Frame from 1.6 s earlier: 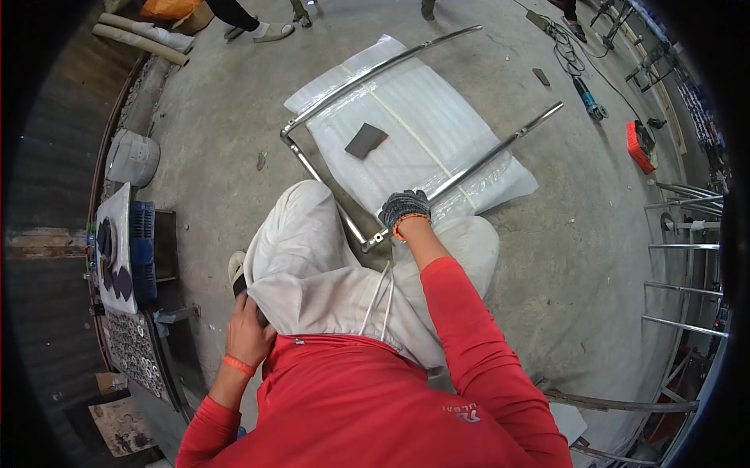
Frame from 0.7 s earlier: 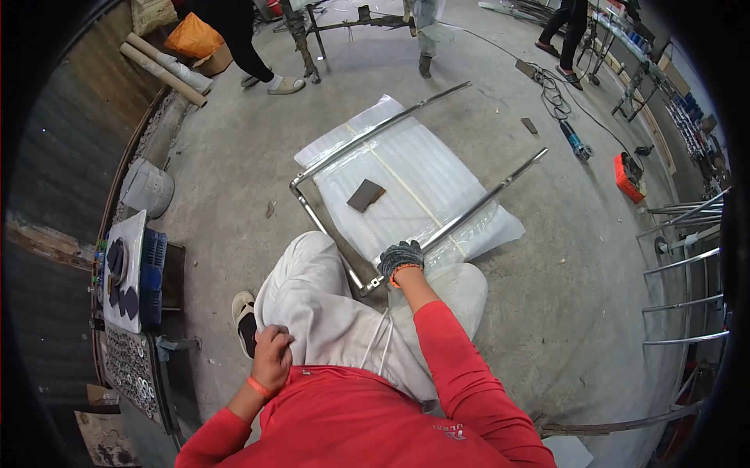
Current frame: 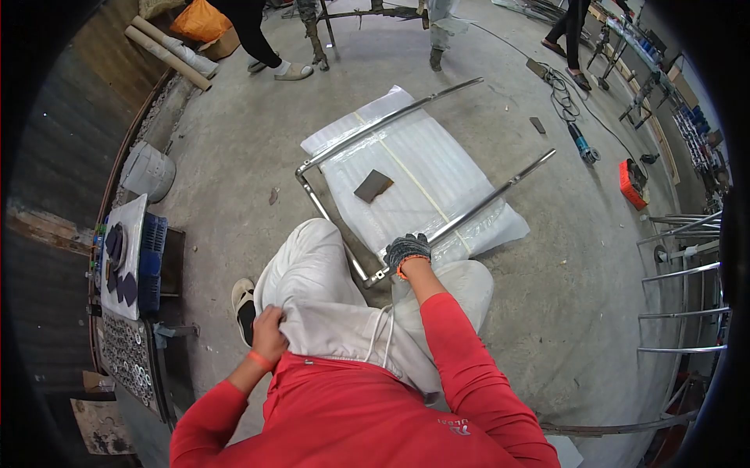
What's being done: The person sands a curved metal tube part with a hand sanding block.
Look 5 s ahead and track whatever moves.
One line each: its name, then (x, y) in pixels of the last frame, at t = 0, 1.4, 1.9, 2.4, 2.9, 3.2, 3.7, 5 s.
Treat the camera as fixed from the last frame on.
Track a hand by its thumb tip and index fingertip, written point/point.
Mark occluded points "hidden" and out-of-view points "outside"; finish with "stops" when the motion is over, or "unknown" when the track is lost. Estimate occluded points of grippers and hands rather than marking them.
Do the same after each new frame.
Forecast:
brown hand sanding block: (374, 186) (364, 192) (305, 179) (321, 204) (308, 186) (309, 185) (320, 205) (308, 184)
left hand: (282, 330)/(279, 325) (356, 201)/(361, 193) (300, 188)/(303, 178) (316, 209)/(320, 202) (307, 195)/(312, 187) (304, 191)/(309, 182) (315, 210)/(321, 202) (304, 188)/(307, 182)
right hand: (388, 254)/(393, 250) (392, 219)/(401, 226) (312, 152)/(312, 143) (312, 156)/(313, 149) stops

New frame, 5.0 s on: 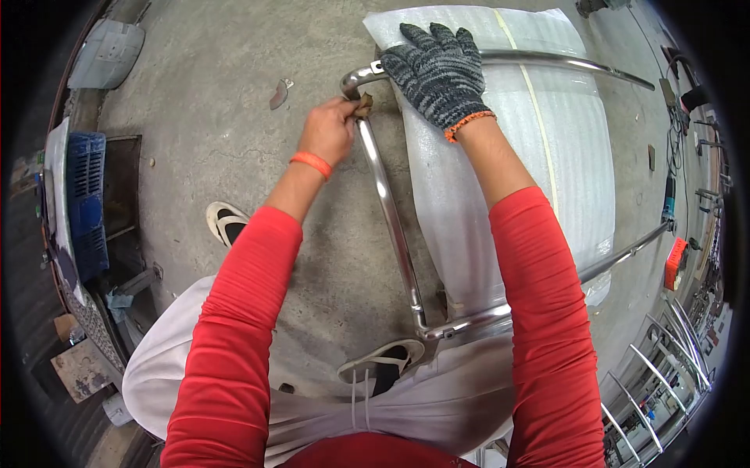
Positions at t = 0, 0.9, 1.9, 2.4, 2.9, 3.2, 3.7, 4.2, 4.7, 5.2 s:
U-shaped chrome metal tube frame: (389, 208) (385, 201) (378, 193) (386, 194) (375, 190) (381, 189) (380, 178) (391, 226) (315, 265) (271, 334)
brown hand sanding block: (360, 106) (359, 98) (328, 88) (350, 69) (313, 97) (305, 63) (324, 22) (346, 17) outside hidden
left hand: (349, 114)/(360, 104) (346, 112)/(359, 97) (337, 85)/(339, 84) (355, 66)/(348, 68) (323, 94)/(312, 100) (309, 71)/(303, 61) (306, 23)/(321, 9) (318, 30)/(351, 4) outside unknown
right hand: (391, 64)/(394, 50) (393, 64)/(394, 49) (384, 33)/(414, 42) (392, 35)/(409, 41) (384, 34)/(408, 42) (392, 36)/(408, 42) (399, 31)/(410, 25) (363, 175)/(382, 184) (279, 204)/(305, 220) (227, 255)/(254, 263)

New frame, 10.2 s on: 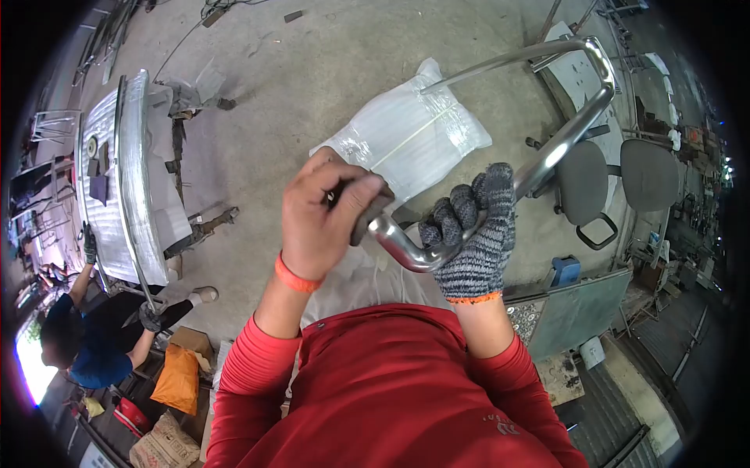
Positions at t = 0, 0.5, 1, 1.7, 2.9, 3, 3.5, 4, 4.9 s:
U-shaped chrome metal tube frame: (530, 177) (524, 164) (521, 158) (519, 154) (517, 157) (515, 152) (521, 152) (528, 159) (531, 162)
brown hand sanding block: (368, 208) (357, 187) (378, 201) (373, 192) (399, 215) (378, 196) (364, 187) (358, 189) (366, 195)
left hand: (374, 183)/(367, 180) (368, 171)/(359, 162) (383, 186)/(374, 175) (371, 187)/(365, 173) (397, 209)/(387, 193) (377, 187)/(369, 172) (374, 177)/(360, 163) (359, 169)/(356, 163) (373, 172)/(369, 165)
right hand: (496, 167)/(484, 199) (492, 155)/(476, 188) (488, 149)/(470, 180) (489, 141)/(465, 163) (482, 161)/(463, 145) (490, 156)/(463, 168) (495, 146)/(469, 154) (493, 166)/(473, 172) (498, 171)/(482, 205)

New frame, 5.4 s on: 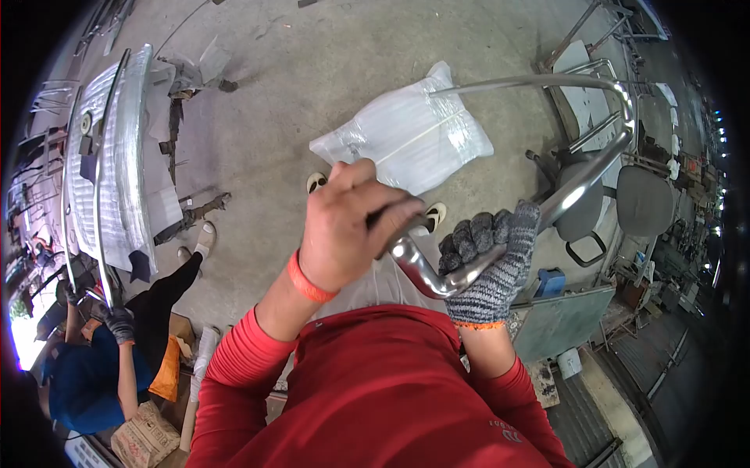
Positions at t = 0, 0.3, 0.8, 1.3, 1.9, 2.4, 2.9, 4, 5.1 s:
U-shaped chrome metal tube frame: (553, 207) (554, 203) (553, 199) (551, 201) (553, 199) stops
brown hand sanding block: (398, 228) (396, 216) (409, 238) (391, 213) (387, 208) (331, 182) (395, 211) (420, 237) (390, 201)
left hand: (409, 212)/(405, 204) (403, 200)/(399, 189) (422, 218)/(416, 208) (406, 192)/(396, 184) (401, 189)/(389, 183) (340, 141)/(329, 137) (429, 169)/(393, 173) (438, 189)/(406, 196) (410, 160)/(378, 174)
right hand: (524, 214)/(497, 224) (522, 205)/(498, 229) (521, 210)/(495, 223) (522, 205)/(497, 223) (521, 208)/(493, 214) (520, 198)/(494, 199) (520, 199)/(492, 206) (531, 218)/(500, 209) (525, 198)/(489, 197)

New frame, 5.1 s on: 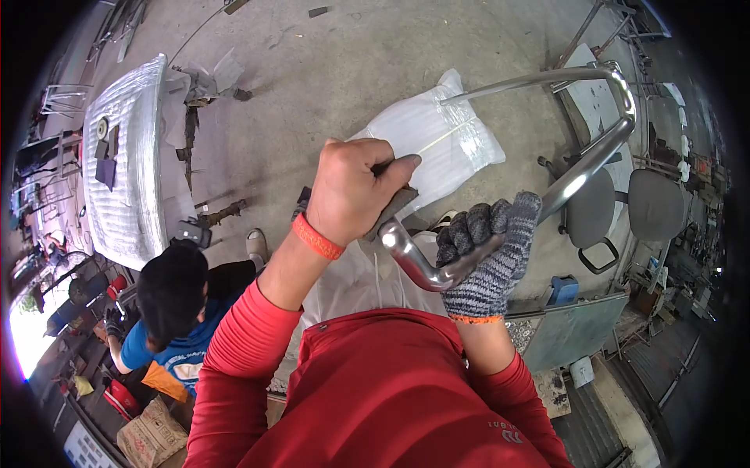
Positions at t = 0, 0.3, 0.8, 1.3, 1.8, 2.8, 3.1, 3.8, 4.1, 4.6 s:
U-shaped chrome metal tube frame: (553, 198) (556, 197) (556, 195) (547, 186) (548, 189) (541, 150) (528, 145) (526, 131) (499, 151) (505, 180)
brown hand sanding block: (394, 206) (428, 237) (439, 244) (387, 209) (395, 227) (307, 195) (345, 193) (379, 265) (294, 302) (300, 241)
left hand: (413, 166)/(382, 180) (438, 194)/(405, 206) (447, 211)/(416, 223) (411, 155)/(374, 172) (407, 171)/(378, 186) (305, 227)/(290, 180) (317, 209)/(333, 175) (395, 277)/(385, 259) (305, 307)/(269, 289) (314, 249)/(296, 225)
right hand: (525, 201)/(491, 202) (526, 206)/(497, 199) (528, 206)/(502, 221) (525, 190)/(486, 190) (518, 188)/(493, 194) (461, 216)/(474, 150) (463, 202)/(482, 147) (448, 199)/(482, 136) (418, 194)/(463, 145) (445, 190)/(471, 152)

